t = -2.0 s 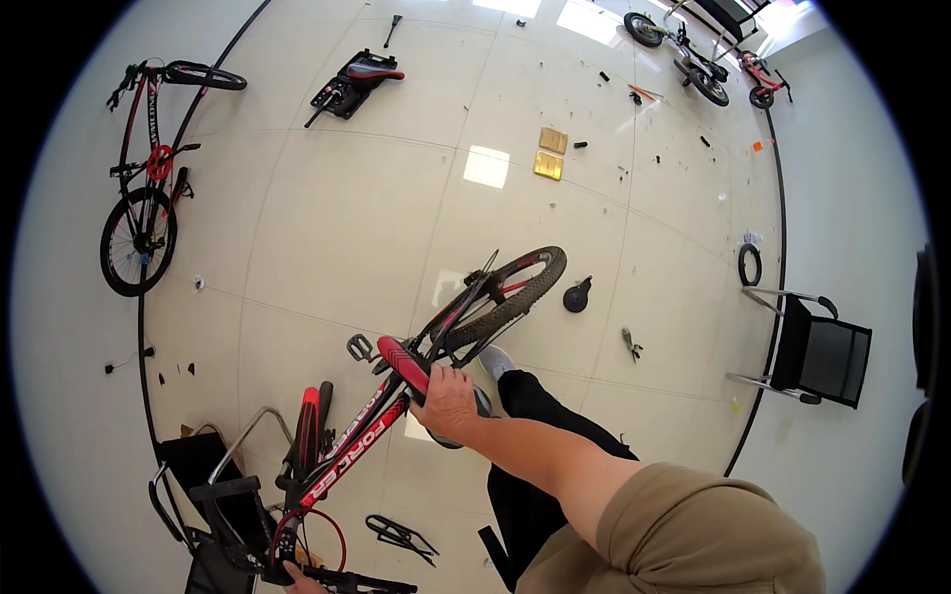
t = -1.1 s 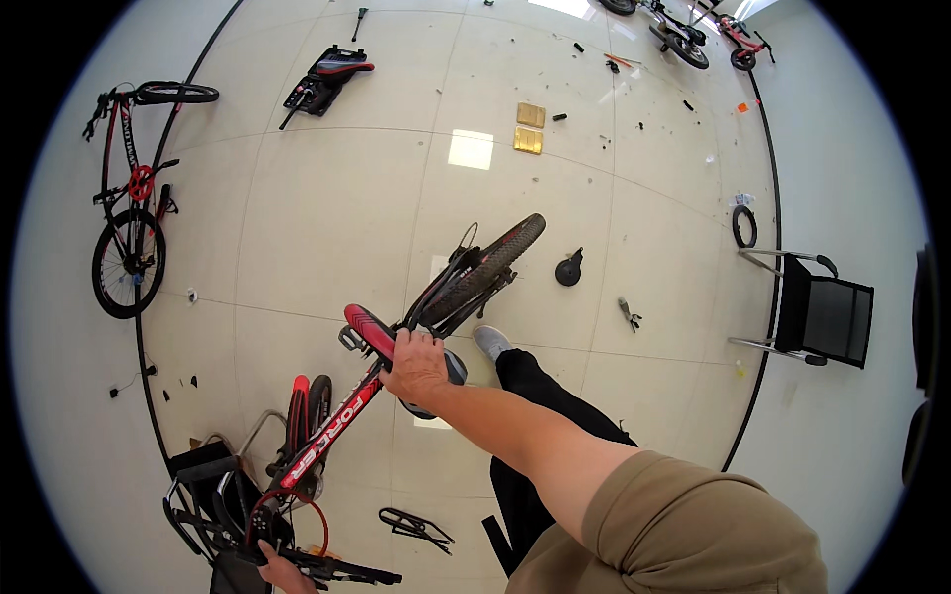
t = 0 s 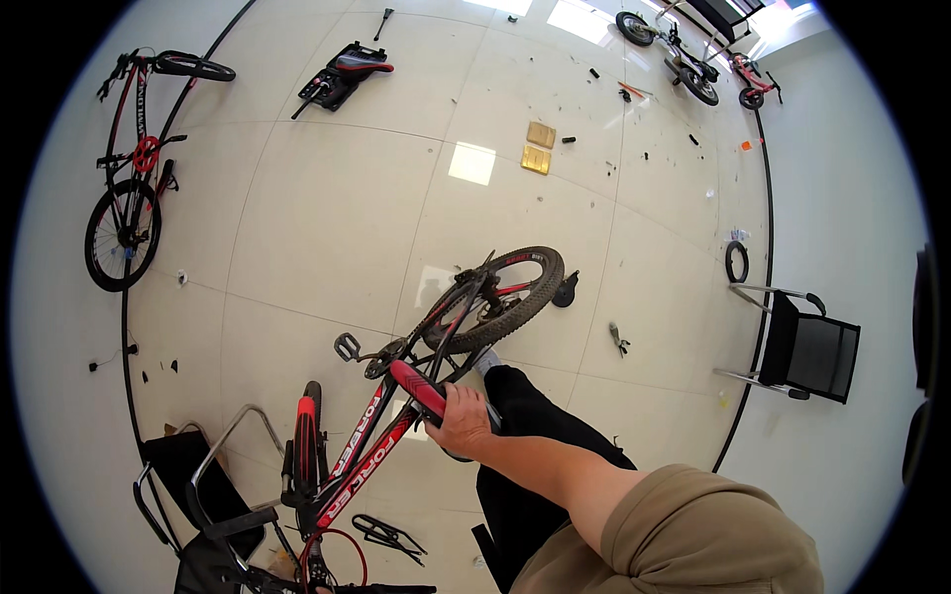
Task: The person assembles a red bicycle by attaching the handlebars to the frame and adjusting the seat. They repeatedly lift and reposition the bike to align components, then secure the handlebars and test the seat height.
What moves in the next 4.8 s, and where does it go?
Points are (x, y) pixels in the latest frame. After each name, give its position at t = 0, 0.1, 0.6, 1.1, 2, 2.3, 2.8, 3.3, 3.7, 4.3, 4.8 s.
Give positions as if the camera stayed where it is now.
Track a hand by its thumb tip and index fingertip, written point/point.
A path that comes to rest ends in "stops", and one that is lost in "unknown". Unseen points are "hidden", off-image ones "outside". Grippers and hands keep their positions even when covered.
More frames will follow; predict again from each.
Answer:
red Forever bicycle: (394, 431) (394, 430) (374, 413) (349, 432) (337, 454) (335, 451) (342, 447) (345, 440) (342, 439) (360, 426) (355, 428)
black handlebar assembly: (282, 585) (284, 585) (250, 556) (263, 577) (270, 571) (276, 567) (256, 564) (233, 526) (230, 546) (241, 554) (240, 556)
red and black bicycle saddle: (440, 402) (441, 403) (416, 379) (404, 378) (411, 378) stops
left hand: (318, 584)/(332, 589) (319, 585)/(334, 590) (283, 571)/(300, 577) (271, 571)/(270, 568) (283, 555)/(276, 554) (282, 551)/(277, 550) (274, 557)/(266, 554) (252, 544)/(223, 520) (251, 543)/(246, 541) (260, 550)/(252, 547) (257, 554)/(247, 552)
right hand: (430, 422)/(448, 384) (431, 422)/(449, 384) (409, 405)/(428, 367) (403, 389)/(424, 353) (420, 370)/(443, 342) (419, 367)/(442, 338) (421, 376)/(443, 339) (426, 379)/(446, 348) (416, 375)/(440, 341) (420, 382)/(443, 343) (418, 383)/(442, 343)

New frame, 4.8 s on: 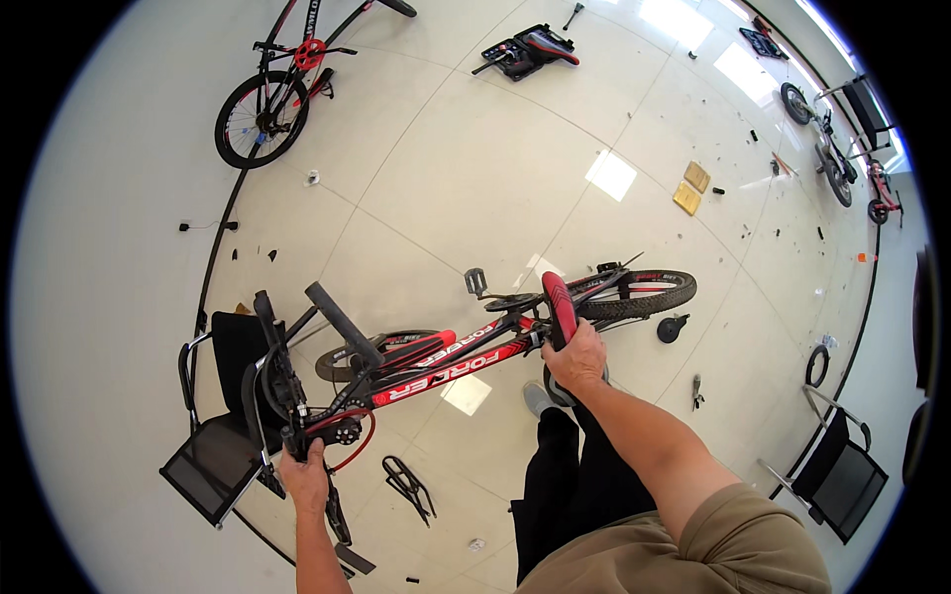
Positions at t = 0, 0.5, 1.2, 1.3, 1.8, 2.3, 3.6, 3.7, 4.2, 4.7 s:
red Forever bicycle: (483, 358) (471, 366) (452, 370) (455, 366) (456, 366) (454, 371) (476, 359) (474, 358) (480, 363) (488, 376)
black handlebar assembly: (296, 435) (288, 445) (301, 433) (303, 430) (308, 416) (328, 381) (321, 392) (319, 393) (326, 392) (338, 405)
red and black bicycle saddle: (565, 327) (555, 328) (560, 322) (562, 320) (566, 349) (583, 352) stops
left hand: (317, 439)/(305, 434) (310, 449)/(301, 443) (324, 438)/(313, 434) (326, 436)/(314, 431) (334, 425)/(323, 422) (346, 399)/(335, 390) (341, 402)/(329, 396) (340, 401)/(330, 396) (346, 404)/(331, 395) (356, 412)/(336, 404)
right hand: (547, 343)/(580, 318) (538, 345)/(571, 319) (553, 333)/(585, 309) (554, 331)/(584, 308) (579, 324)/(599, 295) (693, 413)/(694, 411) (673, 406)/(673, 398) (671, 408)/(670, 402) (669, 410)/(668, 399) (672, 418)/(671, 406)

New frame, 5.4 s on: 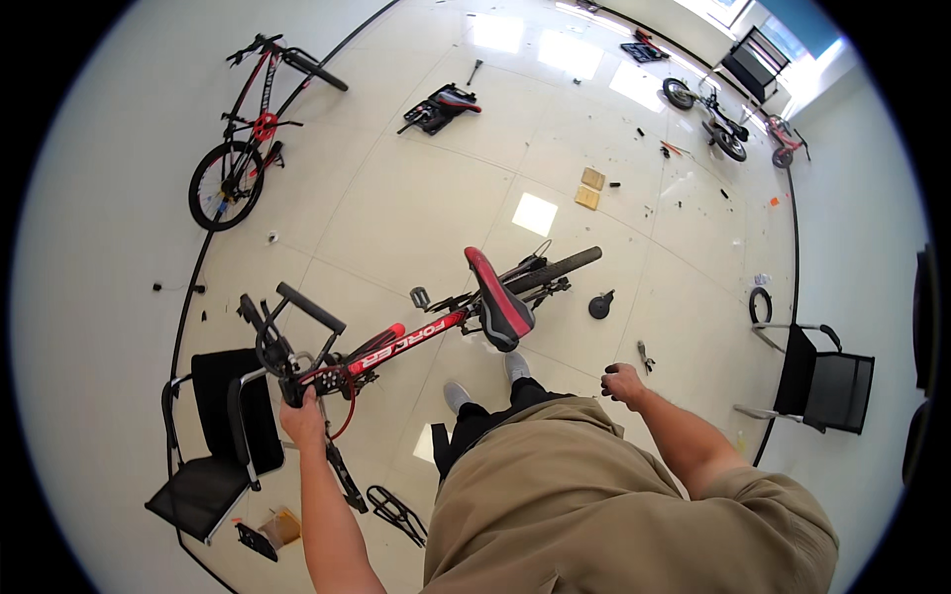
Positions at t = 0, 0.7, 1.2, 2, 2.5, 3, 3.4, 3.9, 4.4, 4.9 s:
red Forever bicycle: (423, 333) (440, 345) (438, 349) (429, 334) (413, 327) (414, 331) (412, 333) stops
black handlebar assembly: (293, 386) (309, 435) (308, 437) (288, 396) (276, 376) (281, 388) (285, 394) (286, 401) (282, 405) (280, 409)
red and black bicycle saddle: (498, 304) (498, 304) (498, 304) (498, 304) (498, 304) (484, 297) (481, 299) (487, 302) (478, 307) (478, 307)
left hand: (310, 388)/(301, 387) (329, 436)/(319, 432) (324, 439)/(314, 435) (306, 399)/(295, 396) (295, 382)/(284, 380) (298, 391)/(287, 390) (303, 397)/(293, 395) (304, 403)/(292, 398) (301, 405)/(291, 403) (300, 409)/(291, 406)
right hand: (604, 378)/(604, 373) (582, 375)/(581, 371) (576, 361)/(576, 357) (591, 377)/(590, 371) (598, 356)/(598, 353) (502, 336)/(525, 311) (474, 309)/(499, 285) (484, 301)/(497, 281) (484, 320)/(477, 296) (448, 315)/(449, 299)

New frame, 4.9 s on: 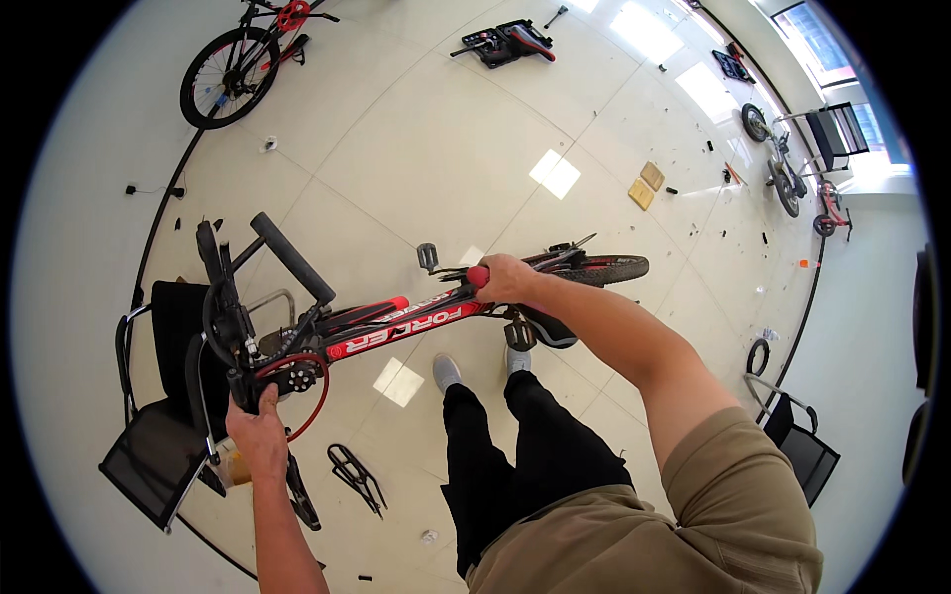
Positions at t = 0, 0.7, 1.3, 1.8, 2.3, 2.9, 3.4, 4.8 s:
red Forever bicycle: (431, 319) (432, 314) (442, 307) (409, 321) (408, 321) (420, 317) (401, 344) (376, 349)
black handlebar assembly: (244, 383) (242, 373) (240, 353) (208, 402) (236, 367) (250, 350) (276, 359) (285, 363)
red and black bicycle saddle: (529, 304) (541, 295) (553, 291) (513, 292) (539, 296) stops
left hand: (269, 387)/(258, 379) (265, 377)/(252, 372) (263, 362)/(248, 352) (229, 399)/(213, 390) (262, 373)/(252, 370) (276, 370)/(248, 347) (290, 381)/(240, 358) (284, 401)/(273, 394)
right hand: (483, 295)/(486, 271) (500, 337)/(489, 325) (492, 303)/(490, 319) (453, 294)/(450, 300) (526, 315)/(516, 326) (521, 346)/(519, 341) (322, 366)/(312, 336) (322, 371)/(320, 340)

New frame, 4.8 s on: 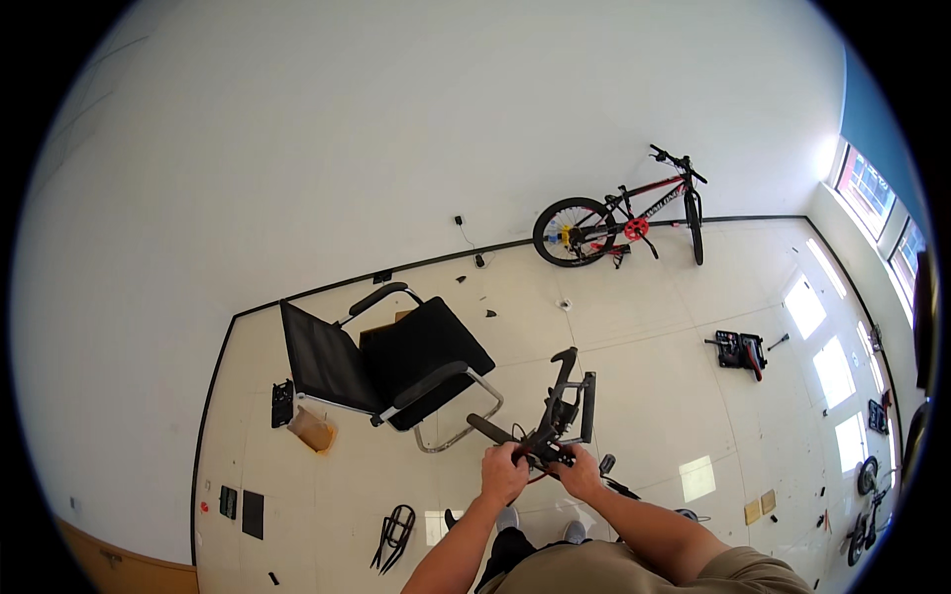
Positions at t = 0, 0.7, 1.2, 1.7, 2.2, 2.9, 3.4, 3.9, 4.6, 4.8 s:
red Forever bicycle: (594, 478) (609, 507) (611, 487) (609, 491) (607, 490) (615, 488) (604, 495) (560, 472) (569, 468) (571, 467)
black handlebar assembly: (541, 444) (566, 462) (548, 443) (539, 455) (536, 449) (542, 448) (542, 468) (546, 475) (558, 463) (558, 463)
left hand: (525, 459)/(520, 450) (549, 465)/(544, 464) (520, 440)/(521, 443) (513, 479)/(505, 470) (510, 459)/(511, 454) (527, 479)/(506, 449) (536, 497)/(514, 469) (538, 504)/(518, 457) (553, 483)/(540, 468) (555, 484)/(542, 463)
right hand: (552, 465)/(562, 452) (569, 491)/(584, 478) (562, 471)/(572, 458) (558, 475)/(567, 461) (553, 471)/(569, 453) (559, 469)/(578, 456) (566, 486)/(568, 465) (575, 491)/(567, 470) (585, 473)/(581, 457) (586, 473)/(580, 460)

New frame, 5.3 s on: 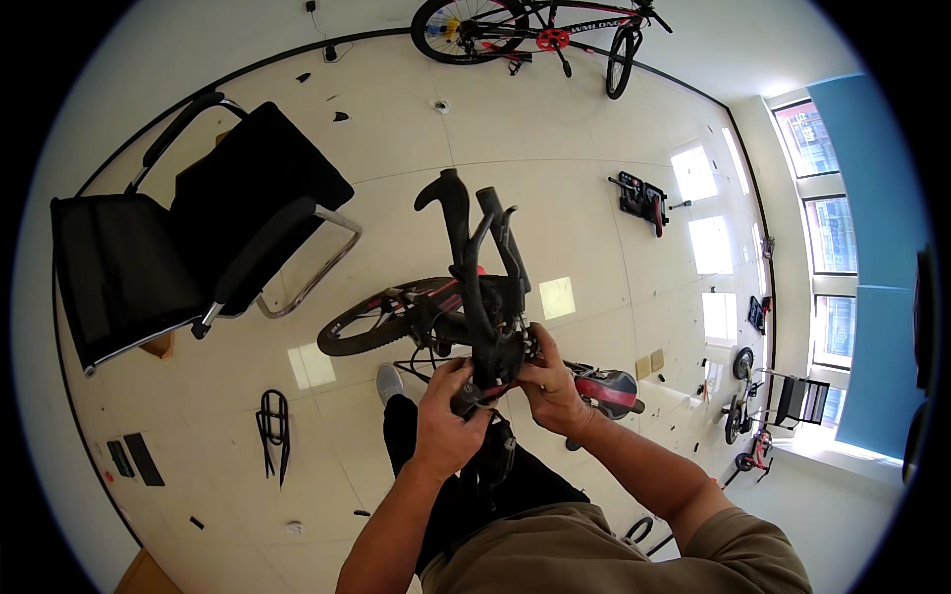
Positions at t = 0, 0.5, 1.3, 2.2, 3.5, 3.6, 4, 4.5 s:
red Forever bicycle: (513, 364) (527, 370) (551, 362) (574, 359) (568, 357) (567, 359) (567, 361) (564, 369)
black handlebar assembly: (493, 361) (495, 348) (474, 312) (474, 307) (463, 329) (455, 331) (457, 322) (449, 326)
left hand: (490, 399)/(475, 364) (489, 377)/(471, 339) (478, 346)/(465, 303) (468, 348)/(444, 310) (472, 361)/(448, 353) (464, 365)/(441, 353) (460, 357)/(433, 330) (445, 362)/(434, 339)
right hand: (521, 375)/(509, 371) (515, 354)/(526, 314) (500, 323)/(503, 286) (501, 324)/(500, 295) (487, 340)/(489, 305) (480, 344)/(481, 310) (483, 345)/(494, 313) (471, 355)/(492, 324)

